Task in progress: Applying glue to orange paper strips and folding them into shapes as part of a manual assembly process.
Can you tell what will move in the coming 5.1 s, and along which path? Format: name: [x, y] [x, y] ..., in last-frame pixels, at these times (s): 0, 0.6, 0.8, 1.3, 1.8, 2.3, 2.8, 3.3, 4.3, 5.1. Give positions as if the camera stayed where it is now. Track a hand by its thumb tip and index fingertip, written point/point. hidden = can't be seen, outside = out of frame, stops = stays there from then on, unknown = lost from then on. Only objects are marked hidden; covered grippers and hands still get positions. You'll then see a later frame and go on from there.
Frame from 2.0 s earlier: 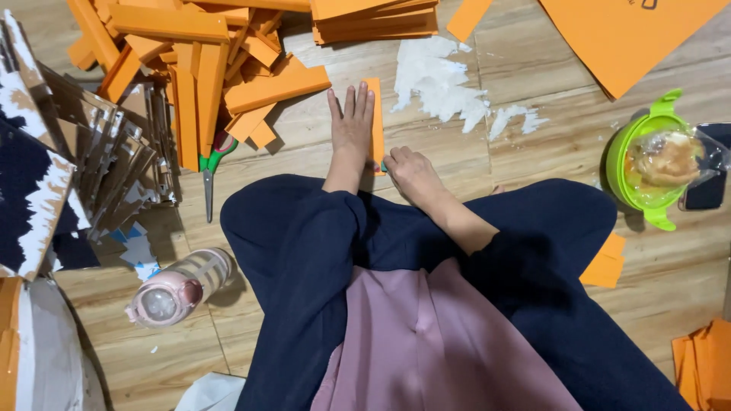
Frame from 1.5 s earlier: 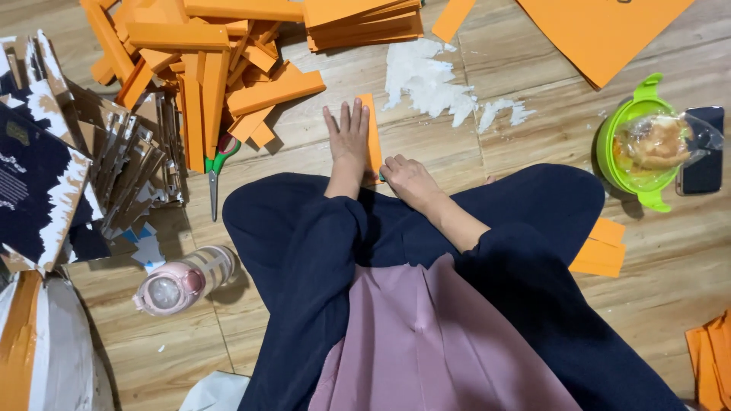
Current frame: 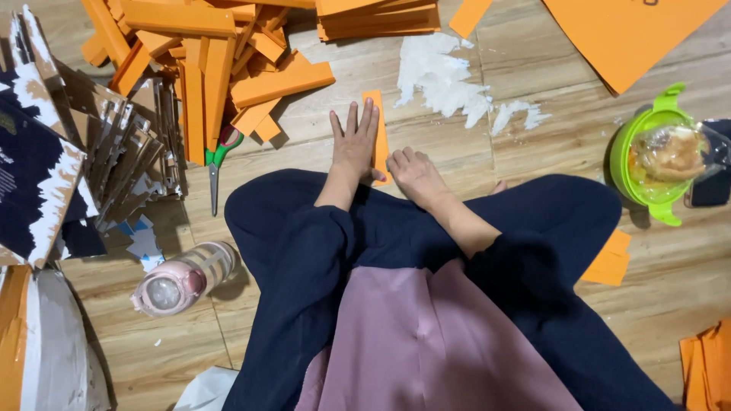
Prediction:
small teal stick tool: hidden [379, 72] [414, 94] [486, 131] stops
orange paper strip: [378, 138] [379, 138] [374, 146] [308, 95] [198, 11] stops
left hand: [384, 176]/[375, 108] [382, 175]/[378, 111] [372, 149]/[379, 122] [331, 122]/[334, 105] [342, 31]/outside [348, 16]/[355, 2] [346, 15]/outside [348, 15]/outside [343, 13]/outside [343, 11]/outside
right hand: [394, 162]/[393, 160] [387, 76]/[386, 71] [419, 104]/[422, 98] [446, 150]/[452, 120] [383, 157]/[390, 116] stops

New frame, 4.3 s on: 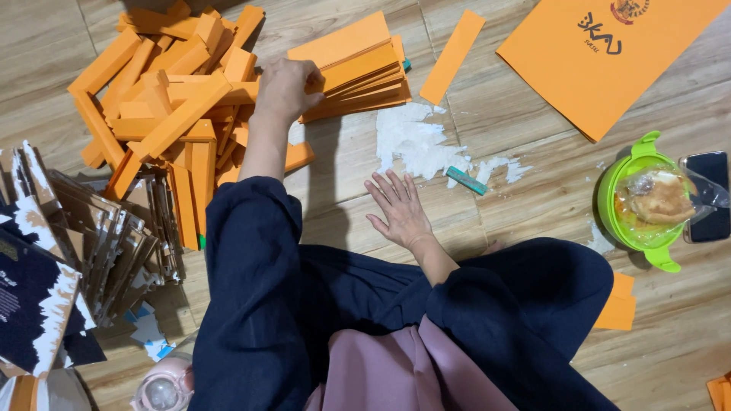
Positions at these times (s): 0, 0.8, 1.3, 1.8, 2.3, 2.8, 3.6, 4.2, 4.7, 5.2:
orange paper strip: [354, 66] [354, 65] [359, 76] [394, 213] [393, 211] [390, 210] [384, 202] [401, 224] [395, 217] [394, 207]
left hand: [314, 99]/[315, 82] [313, 97]/[316, 83] [308, 89]/[312, 89] [368, 236]/[363, 226] [358, 226]/[355, 215] [358, 227]/[358, 215] [358, 230]/[362, 217] [366, 229]/[365, 219] [362, 222]/[358, 228] [365, 226]/[360, 228]
right hand: [368, 215]/[368, 180] [368, 215]/[368, 180] [369, 211]/[368, 181] [411, 213]/[417, 200] [421, 212]/[417, 202] [419, 207]/[420, 200] [391, 234]/[386, 215] [394, 218]/[397, 218] [388, 216]/[395, 220] [385, 219]/[391, 219]

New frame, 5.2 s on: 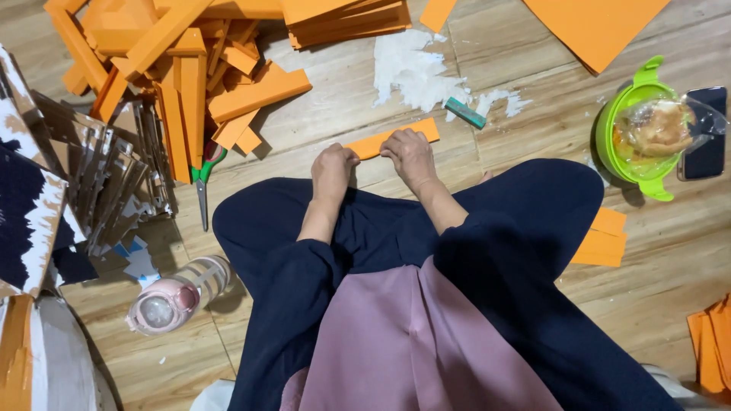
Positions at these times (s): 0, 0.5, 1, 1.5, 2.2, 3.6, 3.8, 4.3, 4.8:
orange paper strip: [388, 140] [391, 138] [389, 139] [392, 139] [392, 136] [389, 140] [389, 142] [397, 141] [374, 130]
left hand: [359, 162]/[354, 163] [357, 155]/[355, 156] [370, 164]/[358, 130] [411, 188]/[399, 141] [412, 182]/[399, 138] [426, 185]/[412, 137] [423, 186]/[412, 138] [370, 159]/[371, 138] [361, 123]/[363, 91]
right hand: [379, 152]/[385, 152] [385, 148]/[387, 145] [387, 144]/[392, 143] [411, 142]/[415, 139] [415, 135]/[423, 135] [436, 148]/[432, 131] [431, 162]/[432, 134] [431, 148]/[434, 142] [398, 167]/[402, 172]

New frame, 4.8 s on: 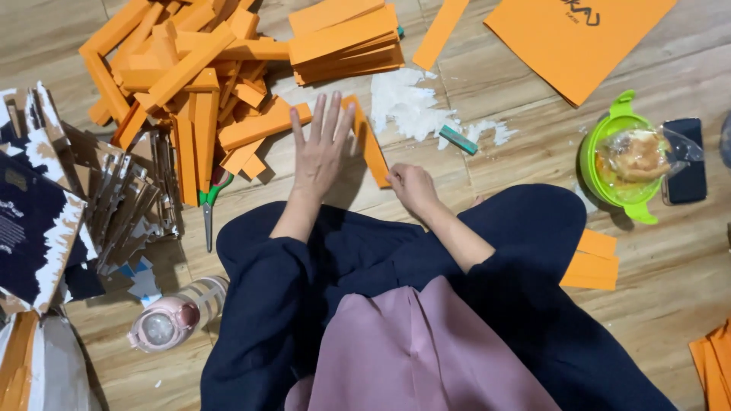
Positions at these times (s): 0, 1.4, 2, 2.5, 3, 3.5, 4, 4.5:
small teal stick tool: [458, 139] [380, 117] [385, 129] [393, 155] [389, 169] [396, 176] [389, 142] [367, 69]
left hand: [355, 133]/[356, 104] [386, 168]/[368, 113] [383, 178]/[368, 113] [382, 180]/[371, 113] [381, 178]/[369, 109] [383, 178]/[369, 114] [386, 176]/[370, 112] [385, 177]/[366, 108]
right hand: [390, 176]/[394, 180] [383, 115]/[381, 107] [390, 130]/[388, 124] [396, 158]/[396, 150] [396, 169]/[395, 164] [402, 180]/[404, 175] [393, 142]/[394, 139] [375, 71]/[374, 66]

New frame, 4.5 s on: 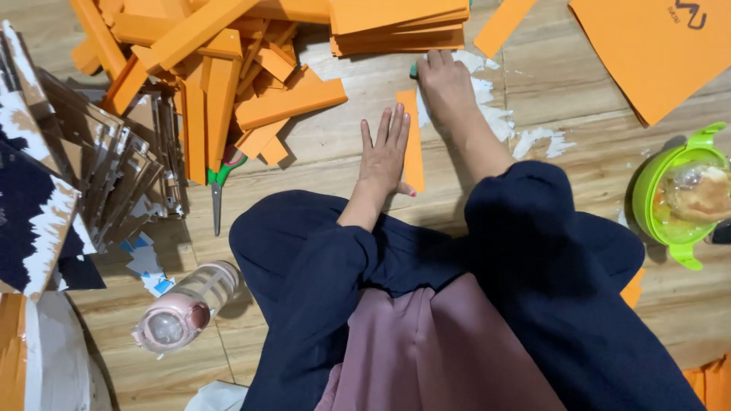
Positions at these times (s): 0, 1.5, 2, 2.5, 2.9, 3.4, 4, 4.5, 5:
small teal stick tool: [415, 71] hidden [508, 205] stops
orange paper strip: [410, 142] [145, 28] [131, 38] stops
orange paper strip: hidden hidden hidden hidden hidden hidden [400, 20] [408, 173] [408, 157]
left hand: [411, 194]/[403, 113] [210, 85]/[209, 50] [346, 42]/[351, 35] [345, 50]/[353, 32] [344, 51]/[351, 28] [343, 53]/[350, 34] [345, 45]/[348, 25] [376, 182]/[377, 175] [377, 165]/[380, 151]
right hand: [424, 74]/[425, 69] [473, 195]/[486, 169] [459, 168]/[468, 155] [456, 163]/[465, 153] [455, 163]/[465, 154] [455, 163]/[464, 155] [455, 165]/[464, 156] [450, 159]/[442, 151] [441, 158]/[435, 155]

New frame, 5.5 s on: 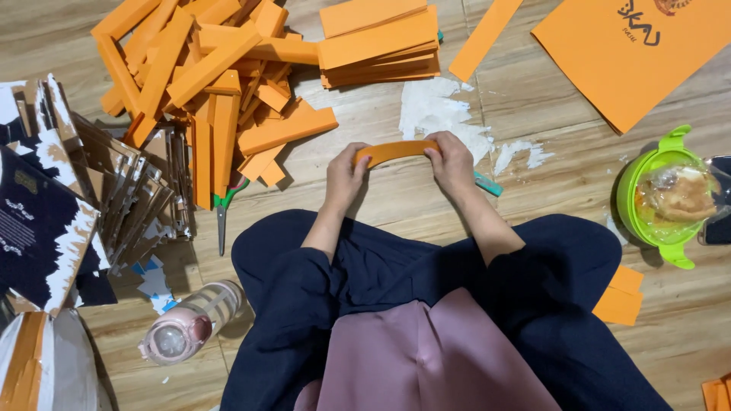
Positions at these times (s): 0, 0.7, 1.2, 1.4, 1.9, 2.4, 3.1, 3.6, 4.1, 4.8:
orange paper strip: [397, 150] [395, 153] [395, 152] [394, 153] [402, 135] [397, 153] [400, 181] [392, 159] [402, 151] [412, 148]
orange paper strip: hidden hidden [381, 44] [381, 42] [407, 158] [400, 179] [398, 193] [392, 159] [402, 152] [412, 149]
left hand: [370, 159]/[370, 150] [337, 69]/[339, 62] [335, 68]/[339, 57] [334, 65]/[338, 55] [372, 149]/[375, 143] [374, 171]/[360, 138] [369, 181]/[368, 171] [356, 181]/[357, 146] [371, 161]/[370, 147] [380, 156]/[384, 152]
right hand: [427, 150]/[425, 141] [429, 156]/[427, 144] [429, 156]/[426, 144] [429, 156]/[426, 144] [445, 128]/[436, 124] [428, 153]/[426, 149] [427, 192]/[425, 172] [426, 165]/[425, 159] [426, 156]/[434, 139] [435, 144]/[436, 141]

